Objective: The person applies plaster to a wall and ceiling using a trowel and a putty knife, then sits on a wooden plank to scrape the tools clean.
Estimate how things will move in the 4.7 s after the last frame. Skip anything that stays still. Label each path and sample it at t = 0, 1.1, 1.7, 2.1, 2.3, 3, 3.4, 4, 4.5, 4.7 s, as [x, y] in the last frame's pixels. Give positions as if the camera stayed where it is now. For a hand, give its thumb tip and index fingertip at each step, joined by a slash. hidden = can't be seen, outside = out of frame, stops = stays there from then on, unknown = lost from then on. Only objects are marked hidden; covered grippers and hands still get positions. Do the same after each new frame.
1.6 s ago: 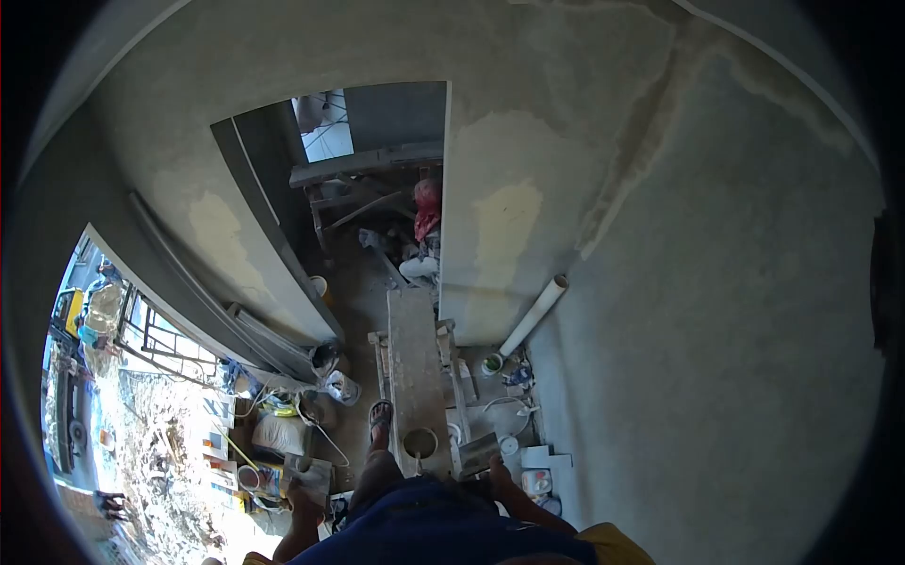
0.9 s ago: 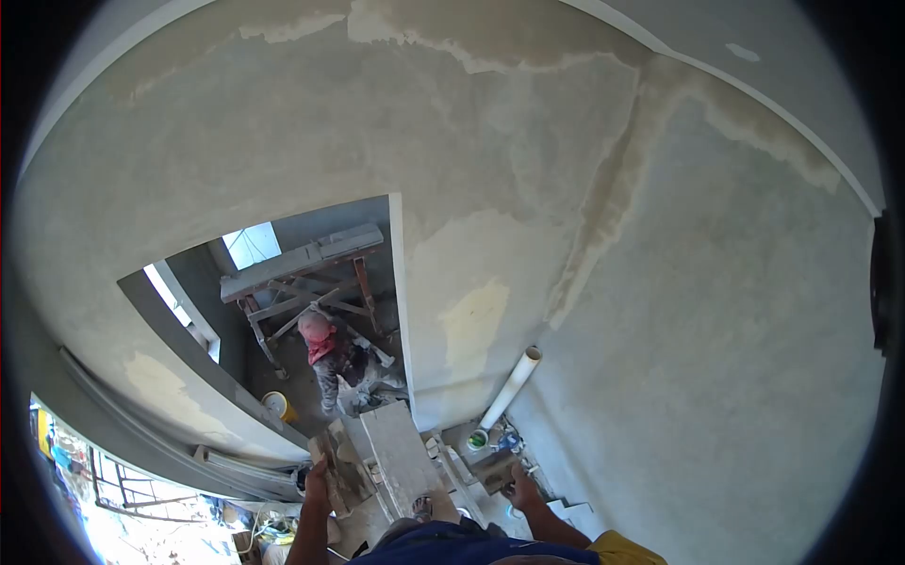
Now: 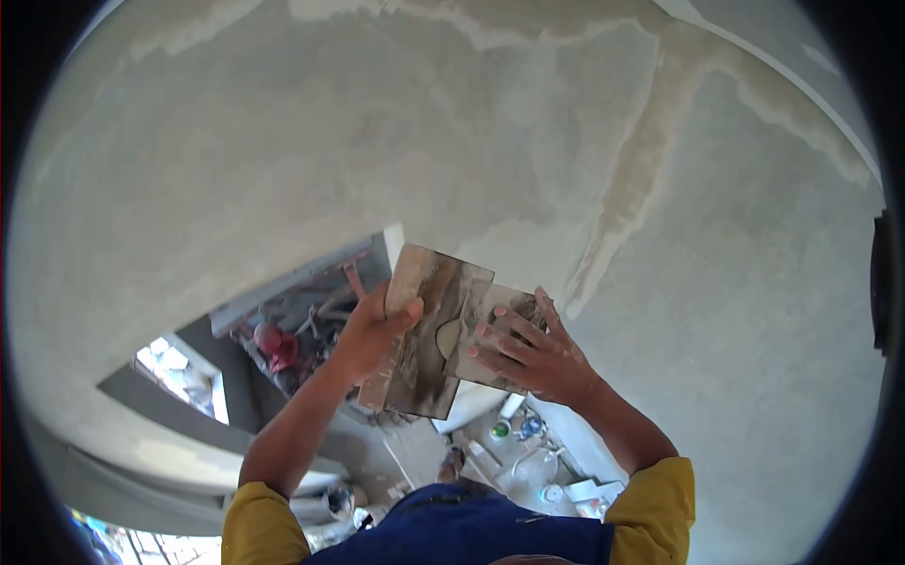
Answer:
wide steel scraper with wooden grip: [428, 332] [283, 168] [289, 166] [296, 164] [297, 159] [311, 165] [307, 168] [317, 173] [307, 178] [310, 180]
small steel putty knife: [498, 336] outside outside outside outside outside outside outside outside outside
left hand: [420, 314]/[419, 298] [256, 165]/[273, 146] [268, 171]/[277, 146] [274, 169]/[282, 144] [274, 164]/[285, 143] [289, 167]/[299, 146] [284, 175]/[299, 143] [289, 182]/[304, 155] stops
right hand: [514, 377]/[489, 360] outside outside outside outside outside outside outside outside outside

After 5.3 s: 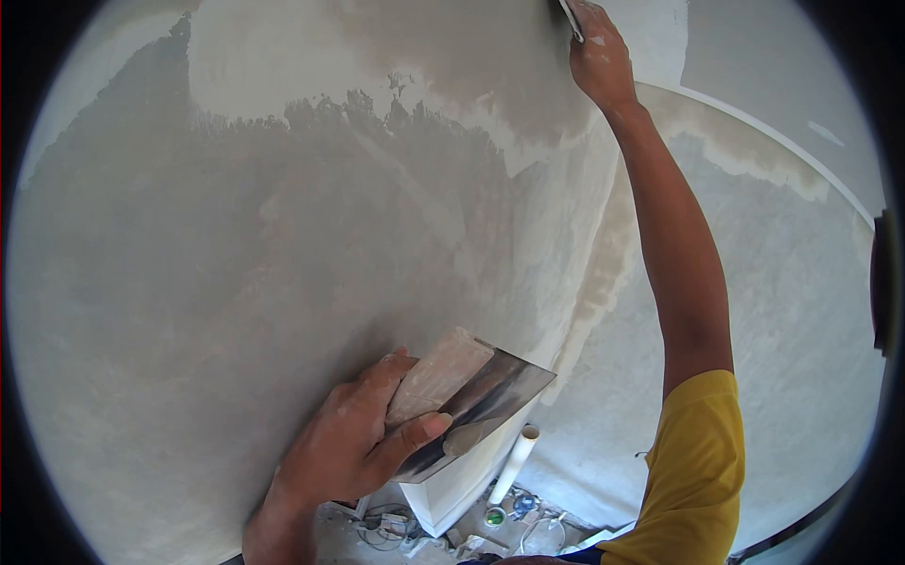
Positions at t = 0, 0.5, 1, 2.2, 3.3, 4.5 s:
small steel putty knife: [571, 18] [565, 28] [548, 142] [582, 30] [608, 79] [604, 64]
right hand: [591, 38]/outside [585, 63]/[566, 19] [576, 164]/[557, 112] [600, 55]/[586, 15] [610, 95]/[608, 79] [607, 79]/[606, 71]

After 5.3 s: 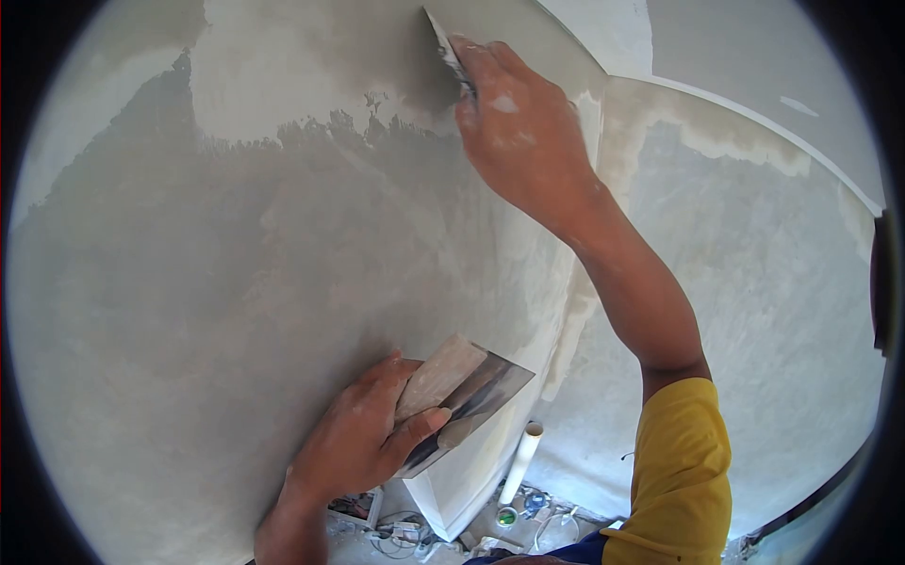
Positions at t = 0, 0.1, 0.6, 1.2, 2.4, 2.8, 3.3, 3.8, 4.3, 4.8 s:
wide steel scraper with wooden grip: [460, 400] [458, 400] [457, 397] [457, 395] [458, 401] [460, 401] [456, 402] [456, 397] [464, 389] [438, 445]
small steel putty knife: [447, 49] [510, 43] [567, 39] [548, 27] [487, 71] [569, 61] outside [556, 53] [609, 152] [579, 357]
left hand: [450, 416]/[406, 356] [449, 415]/[405, 355] [445, 408]/[416, 366] [445, 414]/[410, 363] [445, 411]/[402, 354] [451, 414]/[405, 354] [448, 415]/[408, 360] [444, 405]/[415, 360] [459, 407]/[421, 353] [415, 435]/[403, 410]
right hand: [476, 94]/[472, 57] [518, 71]/[515, 39] [569, 51]/[571, 44] [548, 43]/[550, 36] [503, 100]/[496, 48] [572, 79]/[574, 58] [513, 23]/[518, 10] outside [602, 188]/[601, 168] [557, 383]/[569, 361]

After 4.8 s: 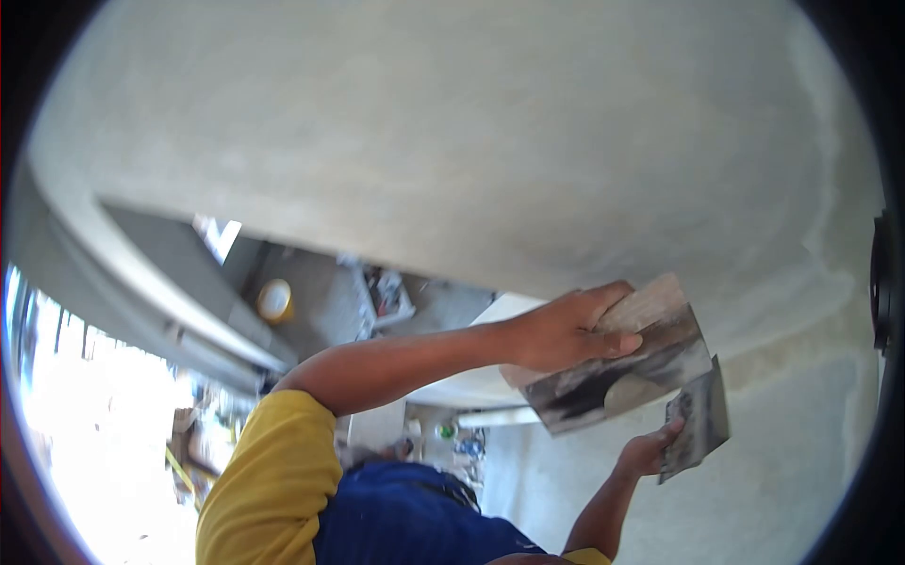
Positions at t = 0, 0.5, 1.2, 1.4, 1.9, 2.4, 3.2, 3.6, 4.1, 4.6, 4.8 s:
wide steel scraper with wooden grip: [622, 360] [394, 420] [277, 523] [290, 562] outside outside outside outside outside outside outside
small steel putty knife: [696, 421] [457, 409] [417, 449] [394, 421] [347, 355] [323, 443] [279, 495] [269, 480] [266, 498] [280, 554] outside
left hand: [631, 336]/[624, 308] [369, 388]/[390, 389] [254, 525]/[263, 522] outside outside outside outside outside outside outside outside
right hand: [669, 417]/[687, 415] [459, 423]/[444, 411] [412, 450]/[412, 443] [429, 429]/[437, 427] [338, 359]/[346, 350] [314, 450]/[319, 434] [280, 504]/[281, 491] [273, 489]/[275, 478] [267, 497]/[267, 485] [284, 556]/[281, 550] outside

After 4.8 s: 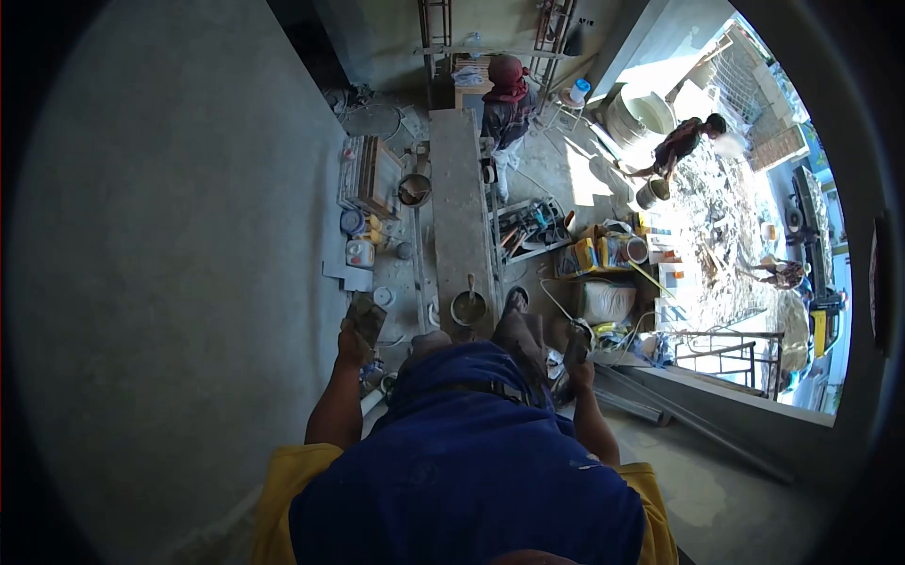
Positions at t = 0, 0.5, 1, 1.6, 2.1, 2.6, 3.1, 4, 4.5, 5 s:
wide steel scraper with wooden grip: [363, 322] [363, 320] [349, 170] [382, 163] [433, 37] [554, 11] [534, 16] outside outside [494, 7]
small steel putty knife: [577, 347] [575, 294] [558, 155] [588, 222] [570, 163] [560, 36] [592, 13] [524, 22] outside [534, 33]
left hand: [352, 312]/[365, 302] [354, 312]/[361, 303] [334, 164]/[346, 162] [376, 144]/[382, 144] [429, 24]/[432, 32] outside/[552, 6] [539, 4]/[542, 13] outside outside outside/[493, 3]
right hand: [566, 357]/[572, 359] [568, 293]/[569, 295] [557, 163]/[557, 162] [576, 218]/[577, 222] [559, 159]/[560, 163] [557, 44]/[563, 37] [593, 15]/[597, 16] [529, 29]/[529, 19] outside [535, 28]/[532, 31]

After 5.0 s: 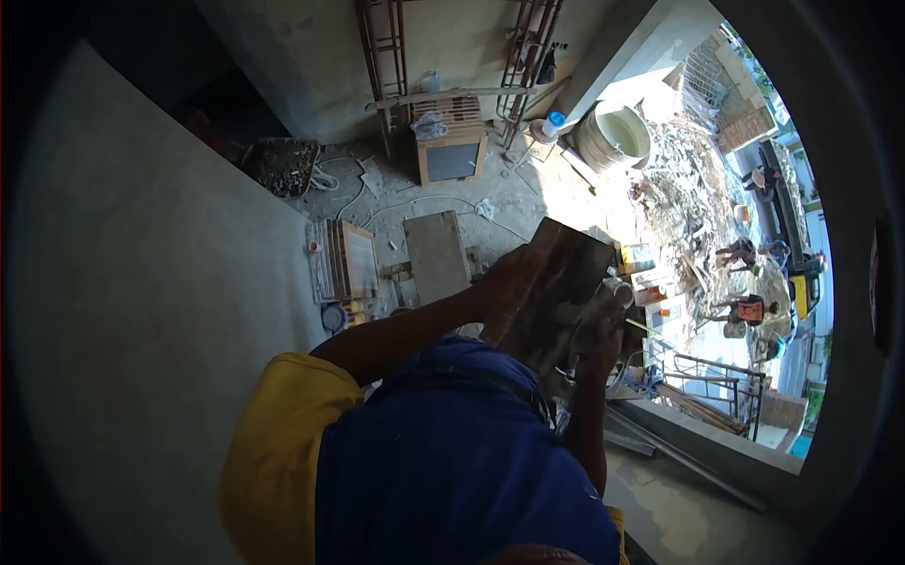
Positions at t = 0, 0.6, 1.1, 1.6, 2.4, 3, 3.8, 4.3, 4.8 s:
wide steel scraper with wooden grip: [554, 294] [579, 253] [464, 271] [399, 301] [385, 326] [363, 348] [522, 276] [617, 295] [665, 340]
small steel putty knife: [601, 325] [606, 285] [750, 334] [780, 407] [786, 425] [609, 278] [619, 339] [661, 347] [711, 334]
left hand: [542, 257]/[545, 256] [539, 273]/[533, 244] [449, 266]/[435, 250] [376, 282]/[371, 284] [369, 303]/[361, 308] [350, 324]/[339, 330] [516, 249]/[508, 248] [618, 267]/[611, 270] [677, 319]/[664, 309]
right hand: [605, 318]/[596, 309] [608, 298]/[618, 285] [717, 321]/[743, 302] [796, 370]/[781, 370] [807, 395]/[792, 401] [625, 276]/[618, 279] [636, 336]/[625, 332] [662, 354]/[662, 353] [706, 349]/[713, 339]

